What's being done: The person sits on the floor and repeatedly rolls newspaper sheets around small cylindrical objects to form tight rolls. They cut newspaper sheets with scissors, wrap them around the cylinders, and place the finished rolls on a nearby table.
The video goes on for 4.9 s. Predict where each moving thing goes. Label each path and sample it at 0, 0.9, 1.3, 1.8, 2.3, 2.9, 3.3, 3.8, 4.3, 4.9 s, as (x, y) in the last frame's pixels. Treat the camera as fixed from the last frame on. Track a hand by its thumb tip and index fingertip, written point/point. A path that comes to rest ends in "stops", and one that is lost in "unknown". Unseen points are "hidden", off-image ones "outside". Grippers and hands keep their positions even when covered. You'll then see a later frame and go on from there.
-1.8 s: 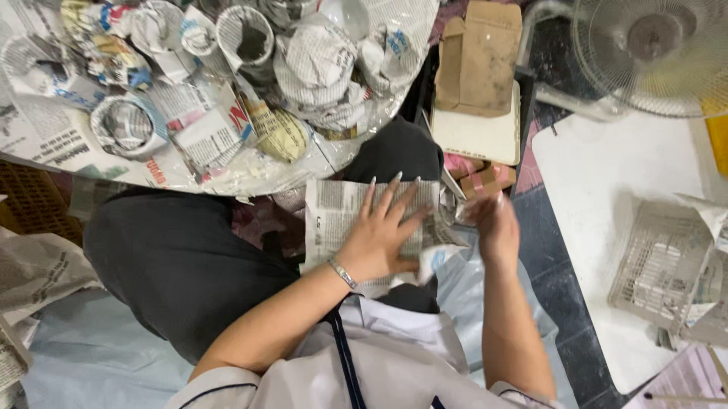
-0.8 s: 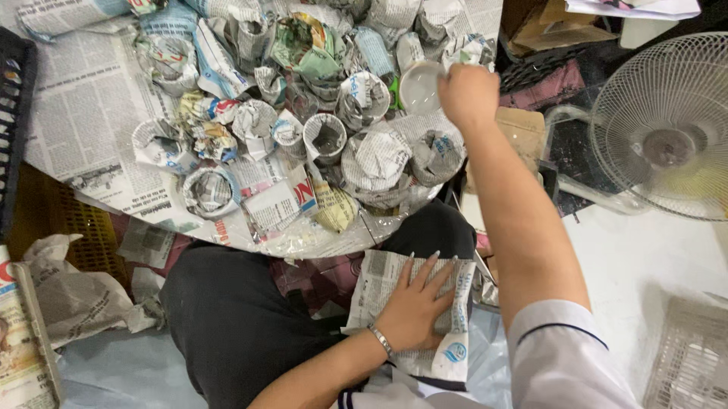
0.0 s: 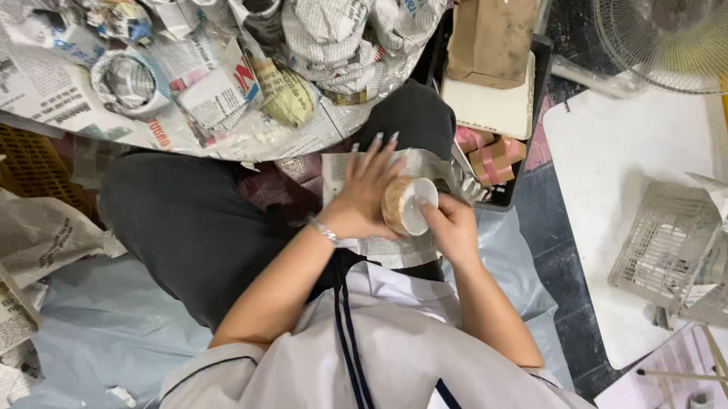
newspaper sheet with blue lettering: (381, 204) (405, 219) (389, 208) (384, 207) (378, 200) (379, 194) (379, 193) (377, 177) (387, 179) (387, 180)
tan and white ceramic cup: (409, 206) (404, 216) (404, 220) (398, 217) (396, 209) (393, 209) (392, 209) (387, 196) (391, 206) (395, 208)
left hand: (395, 245)/(397, 163) (405, 250)/(399, 186) (395, 251)/(395, 182) (379, 248)/(380, 174) (369, 242)/(371, 233) (400, 241)/(385, 218) (355, 273)/(349, 257) (384, 211)/(378, 191) (374, 202)/(382, 186) (385, 206)/(380, 178)
right hand: (424, 205)/(421, 204) (467, 235)/(464, 224) (424, 244)/(445, 236) (415, 242)/(413, 230) (410, 232)/(399, 225) (384, 244)/(392, 222) (386, 237)/(397, 229) (395, 246)/(392, 228) (422, 212)/(425, 183) (417, 205)/(426, 206)

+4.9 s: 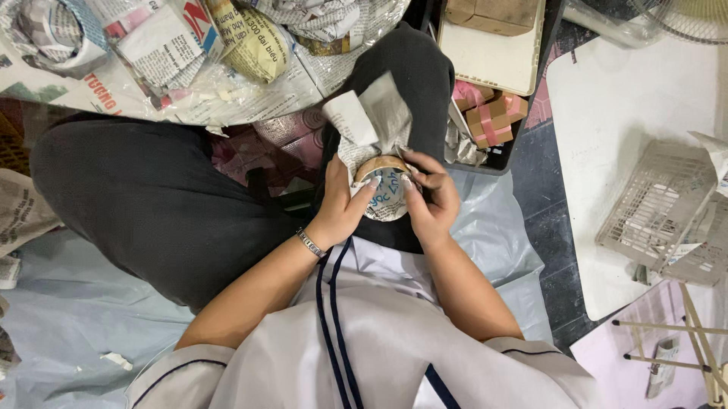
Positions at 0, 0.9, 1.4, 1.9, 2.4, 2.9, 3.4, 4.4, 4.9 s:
newspaper sheet with blue lettering: (375, 153) (389, 187) (393, 189) (392, 192) (385, 195) (385, 199) (368, 196) (323, 136) outside
left hand: (373, 183)/(368, 151) (376, 190)/(393, 153) (386, 174)/(396, 164) (391, 169)/(404, 166) (384, 166)/(402, 163) (307, 142)/(354, 100) (396, 233)/(357, 170) (306, 211)/(269, 117) (188, 99)/(195, 73)
right hand: (408, 181)/(418, 182) (395, 217)/(392, 194) (385, 203)/(399, 190) (373, 232)/(394, 212) (373, 222)/(375, 203) (374, 217)/(369, 178) (403, 163)/(368, 152) (374, 99)/(335, 91) outside

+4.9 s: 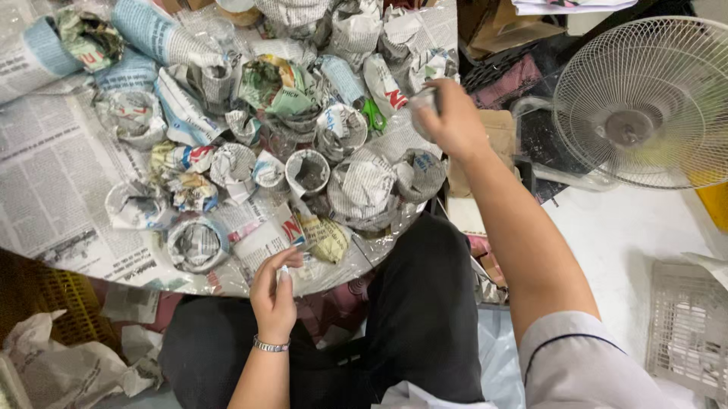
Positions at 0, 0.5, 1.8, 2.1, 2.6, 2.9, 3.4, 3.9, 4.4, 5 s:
newspaper sheet with blue lettering: (427, 114) (406, 129) (398, 141) stops
newspaper sheet with red masthead: (281, 233) (281, 233) (349, 267) (344, 271) (328, 286) (332, 287) (349, 266) (360, 289) (353, 269) (345, 303)
left hand: (286, 267)/(292, 248) (292, 256)/(297, 242) (325, 285)/(318, 272) (318, 272)/(328, 268) (287, 270)/(299, 270) (299, 269)/(307, 271) (349, 288)/(313, 247) (374, 324)/(351, 272) (352, 297)/(342, 295) (291, 276)/(288, 272)
right hand: (419, 105)/(432, 84) (386, 147)/(401, 109) (366, 262)/(358, 243) (373, 268)/(363, 238) (356, 290)/(346, 291) (350, 281)/(349, 251) (371, 254)/(375, 265) (378, 268)/(385, 274) (376, 274)/(390, 270) (372, 294)/(370, 286)

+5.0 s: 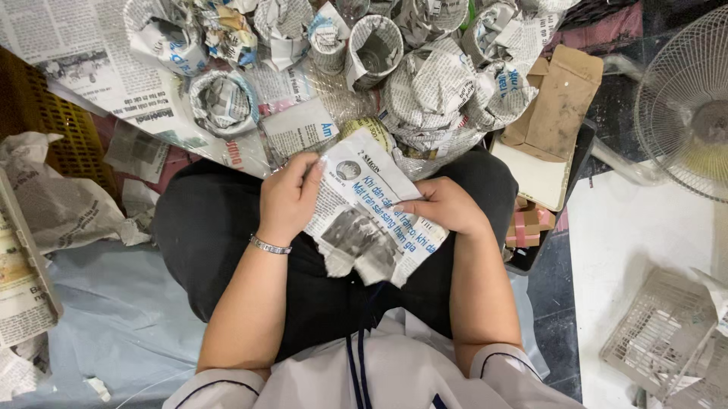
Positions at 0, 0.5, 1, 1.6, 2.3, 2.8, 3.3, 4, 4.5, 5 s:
newspaper sheet with red masthead: (370, 210) (340, 197) (318, 141) (336, 153) (371, 203) (466, 244) (462, 231) (483, 276) (473, 243) (470, 243)
small clear stemmed glass: hidden hidden hidden hidden (397, 34) (456, 361) (456, 278) (454, 328) (466, 309) (483, 282)
left hand: (320, 166)/(317, 161) (262, 148)/(259, 147) (275, 154)/(266, 129) (316, 158)/(302, 142) (361, 203)/(351, 183) (461, 291)/(482, 262) (469, 221)/(491, 195) (490, 239)/(521, 230) (471, 204)/(504, 196) (451, 275)/(475, 227)
right hand: (398, 210)/(396, 202) (417, 194)/(421, 178) outside outside (457, 56)/(469, 54) (499, 330)/(481, 324) (485, 280)/(480, 275) (484, 318)/(477, 312) (496, 309)/(490, 303) (508, 286)/(500, 284)

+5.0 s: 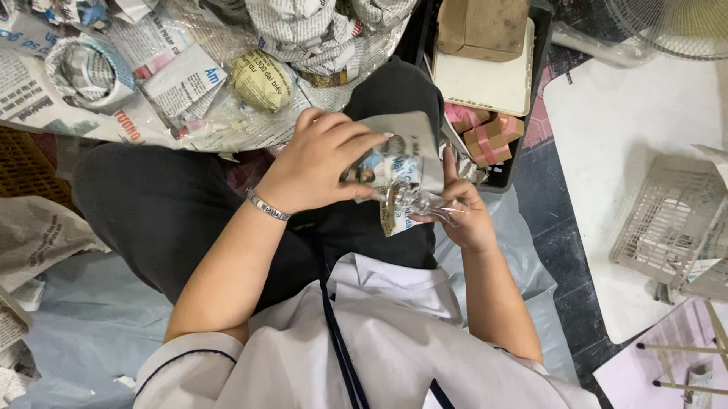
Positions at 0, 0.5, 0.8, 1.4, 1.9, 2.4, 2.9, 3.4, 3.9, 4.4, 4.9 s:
newspaper sheet with red masthead: (396, 165) (382, 161) (374, 189) (367, 161) (370, 172) (382, 197) (395, 176) (405, 193) (404, 189) (397, 198) (408, 196)
small clear stemmed glass: (423, 204) (434, 186) (417, 201) (395, 199) (398, 206) hidden hidden hidden hidden hidden hidden
left hand: (373, 199)/(382, 140) (336, 185)/(328, 186) (313, 207)/(317, 198) (390, 232)/(390, 167) (388, 216)/(391, 193) (392, 217)/(396, 198) (385, 244)/(399, 205) (388, 239)/(400, 195) (380, 220)/(386, 196) (361, 229)/(361, 223) (385, 239)/(398, 223)
right hand: (453, 203)/(448, 204) (452, 195)/(445, 188) (428, 197)/(429, 193) (419, 200)/(420, 177) (425, 176)/(439, 140) (433, 215)/(444, 178) (476, 178)/(475, 173) (396, 234)/(395, 217) (421, 198)/(417, 186) (410, 218)/(412, 203) (424, 199)/(420, 189)

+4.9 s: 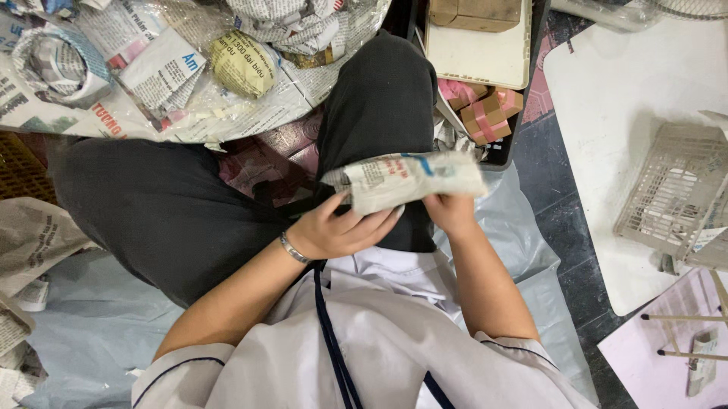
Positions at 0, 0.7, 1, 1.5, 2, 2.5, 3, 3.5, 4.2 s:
newspaper sheet with red masthead: (407, 182) (397, 166) (390, 165) (391, 172) (399, 179) (398, 184) (399, 176) (407, 172) (390, 155)
left hand: (384, 227)/(397, 210) (386, 200)/(399, 179) (388, 232)/(392, 186) (385, 215)/(379, 196) (385, 209)/(397, 191) (392, 205)/(391, 171) (386, 200)/(390, 182) (392, 193)/(398, 170) (359, 180)/(306, 145)
right hand: (423, 184)/(419, 174) (405, 205)/(410, 178) (414, 204)/(414, 173) (408, 210)/(415, 184) (411, 198)/(413, 175) (409, 204)/(412, 179) (409, 195)/(410, 171) (416, 187)/(419, 167) (412, 181)/(420, 155)

